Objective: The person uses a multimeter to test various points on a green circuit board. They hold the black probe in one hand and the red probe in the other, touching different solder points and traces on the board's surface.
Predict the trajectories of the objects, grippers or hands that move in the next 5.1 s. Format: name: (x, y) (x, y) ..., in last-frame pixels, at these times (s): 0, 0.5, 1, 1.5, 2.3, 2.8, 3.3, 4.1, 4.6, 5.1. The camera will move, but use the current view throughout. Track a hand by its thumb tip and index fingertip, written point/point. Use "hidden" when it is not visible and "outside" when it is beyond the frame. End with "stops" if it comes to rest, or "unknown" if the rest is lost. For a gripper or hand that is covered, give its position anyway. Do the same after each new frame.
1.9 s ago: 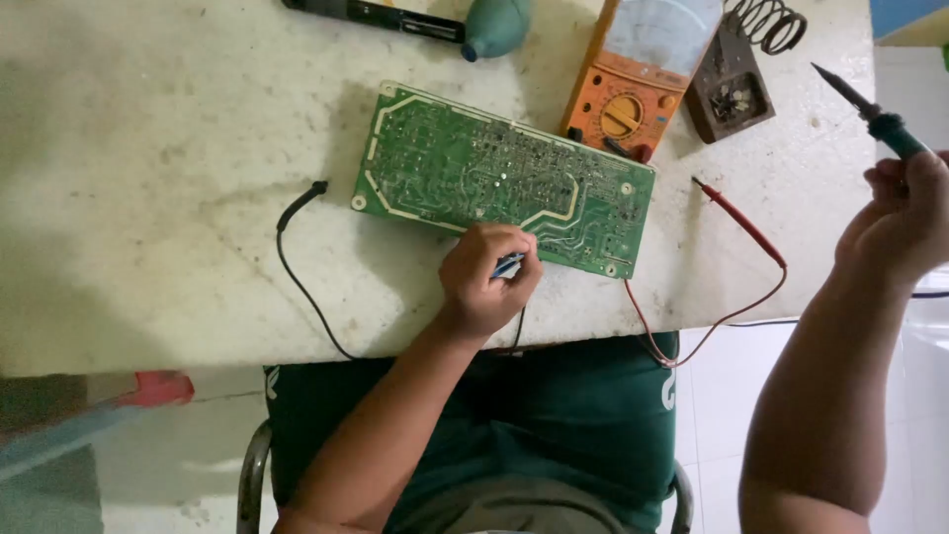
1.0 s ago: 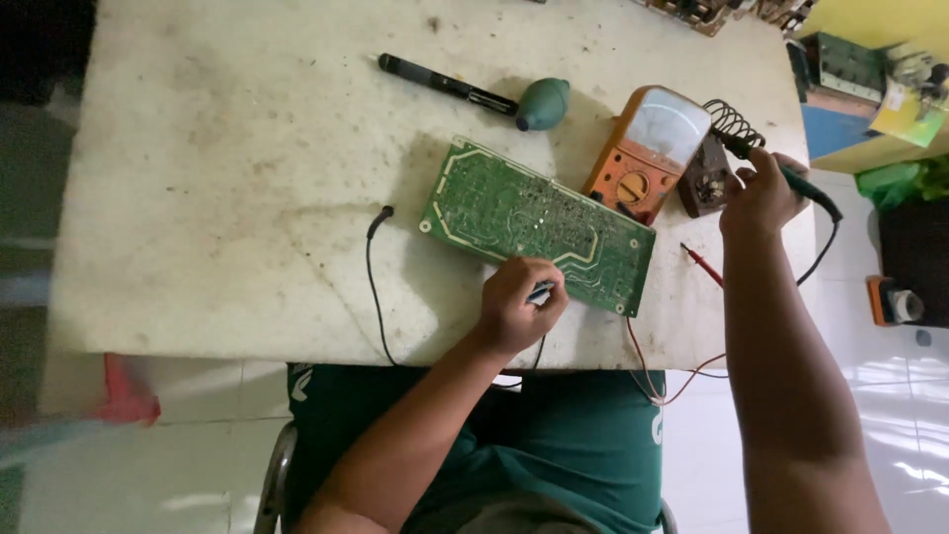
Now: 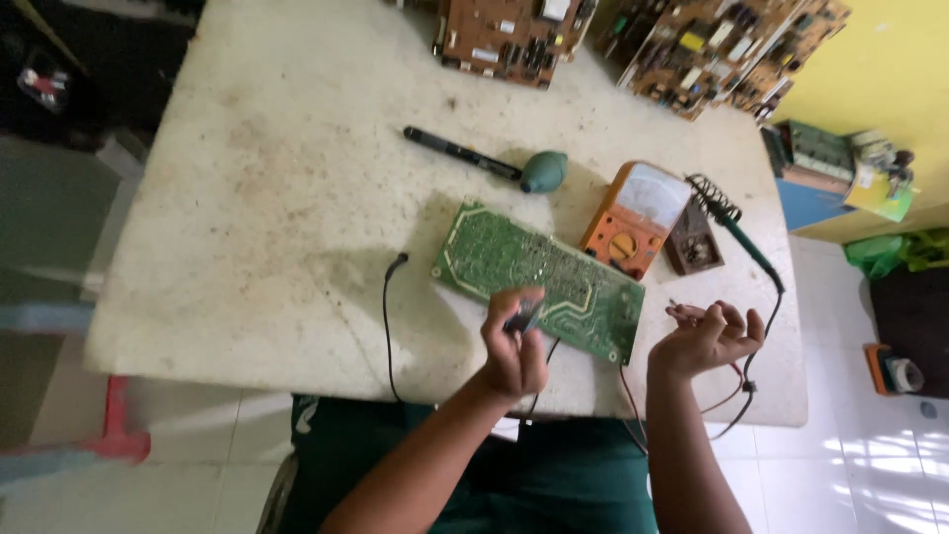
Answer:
blue solder wire spool: (520, 317) (482, 145) (452, 183) stops
black multimeter probe: (394, 266) (394, 266) (394, 266) (394, 266) (508, 276) (505, 289) (520, 303) stops
red multimeter probe: (691, 314) (691, 314) (691, 314) (691, 314) (691, 314) (696, 311) (638, 274) (635, 282) stops
left hand: (533, 336)/(521, 302) (498, 175)/(497, 140) (493, 304)/(490, 309) (422, 268)/(385, 239) (532, 280)/(522, 263) (524, 280)/(529, 275) (545, 296)/(543, 287) (542, 288)/(540, 283) stops
right hand: (717, 307)/(750, 313) (714, 323)/(723, 321) (694, 318)/(697, 317) (690, 323)/(694, 323) (735, 357)/(727, 349) (699, 319)/(706, 321) (623, 279)/(632, 277) (614, 290)/(630, 292) (609, 288)/(624, 290) (606, 287)/(622, 289)

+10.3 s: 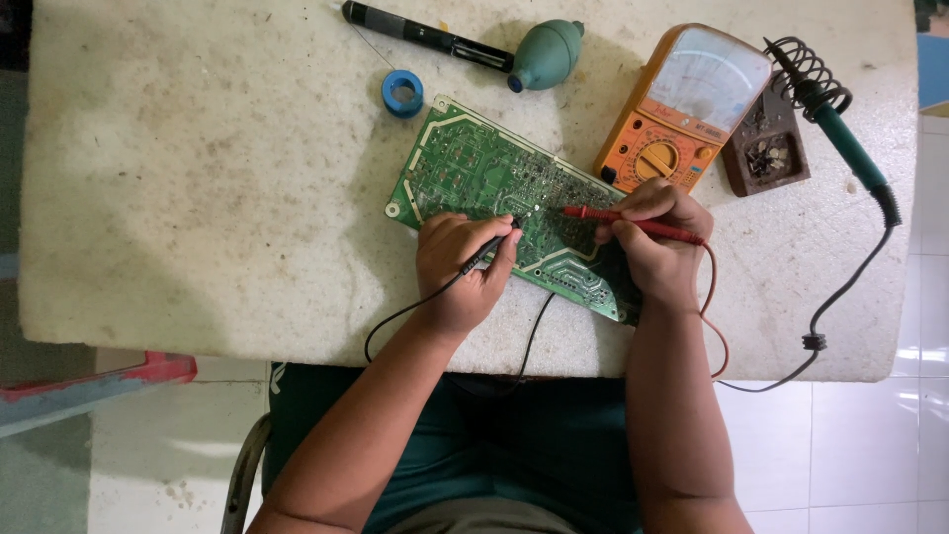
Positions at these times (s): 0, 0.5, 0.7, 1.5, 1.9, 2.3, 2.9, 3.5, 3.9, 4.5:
black multimeter probe: (488, 248) (488, 248) (488, 248) (463, 245) (468, 242) stops
red multimeter probe: (630, 223) (626, 224) (626, 224) (626, 223) (626, 223) (625, 222) (645, 213) (607, 185) stops
left hand: (519, 231)/(512, 227) (518, 231)/(512, 228) (519, 232)/(512, 227) (493, 220)/(488, 225) stops
right hand: (609, 222)/(631, 219) (605, 222)/(626, 220) (605, 222)/(626, 219) (605, 222)/(626, 219) (606, 221)/(625, 218) (606, 221)/(625, 219) (625, 212)/(643, 209) (582, 188)/(604, 182) (577, 187)/(599, 183) (573, 187)/(596, 183)

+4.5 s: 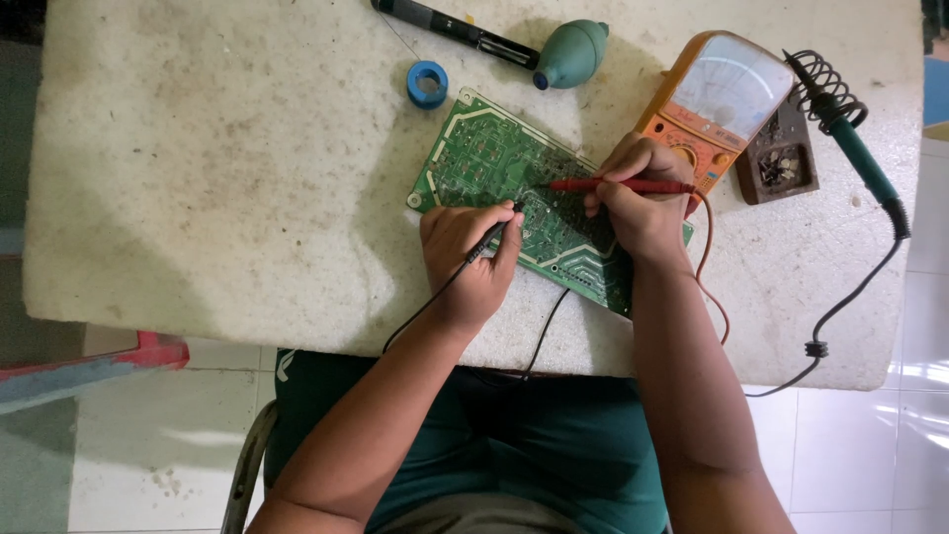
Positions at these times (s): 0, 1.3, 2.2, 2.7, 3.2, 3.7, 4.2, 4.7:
black multimeter probe: (492, 233) (489, 237) (490, 236) (489, 235) (488, 235) (488, 235) (489, 235) (462, 212)
left hand: (520, 213)/(513, 214) (515, 215)/(509, 217) (516, 214)/(511, 218) (515, 215)/(509, 217) (515, 214)/(509, 216) (516, 216)/(510, 218) (514, 217)/(510, 219) (492, 190)/(482, 195)

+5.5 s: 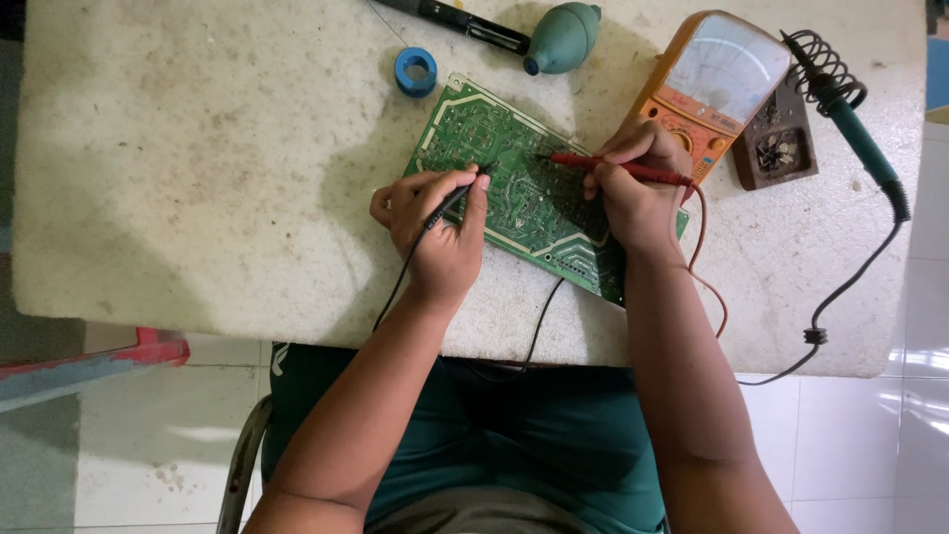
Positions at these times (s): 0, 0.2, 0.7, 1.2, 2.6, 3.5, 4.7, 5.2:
black multimeter probe: (454, 196) (455, 196) (455, 195) (429, 208) (429, 213) stops
left hand: (486, 174)/(476, 176) (488, 174)/(476, 176) (486, 175)/(476, 178) (459, 182)/(456, 192) (453, 189)/(452, 195) (454, 189)/(453, 195) (445, 195)/(442, 205) (446, 197)/(442, 206)

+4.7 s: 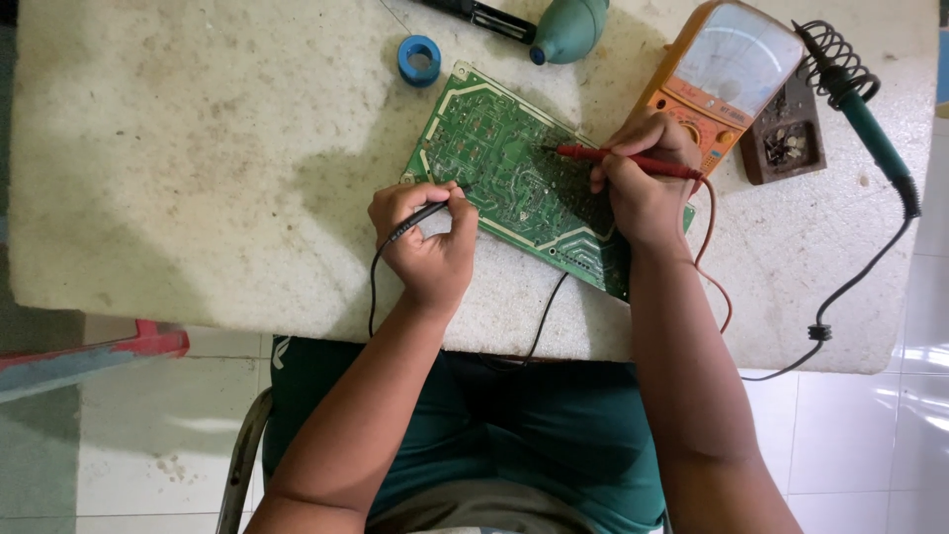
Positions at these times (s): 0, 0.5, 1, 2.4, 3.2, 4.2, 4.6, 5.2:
red multimeter probe: (627, 160) (626, 160) (627, 160) (626, 161) (613, 200) (601, 208) stops
right hand: (606, 156)/(626, 158) (607, 154)/(626, 156) (603, 155)/(623, 155) (606, 157)/(627, 157) (584, 203)/(603, 196) (575, 205)/(595, 207) stops

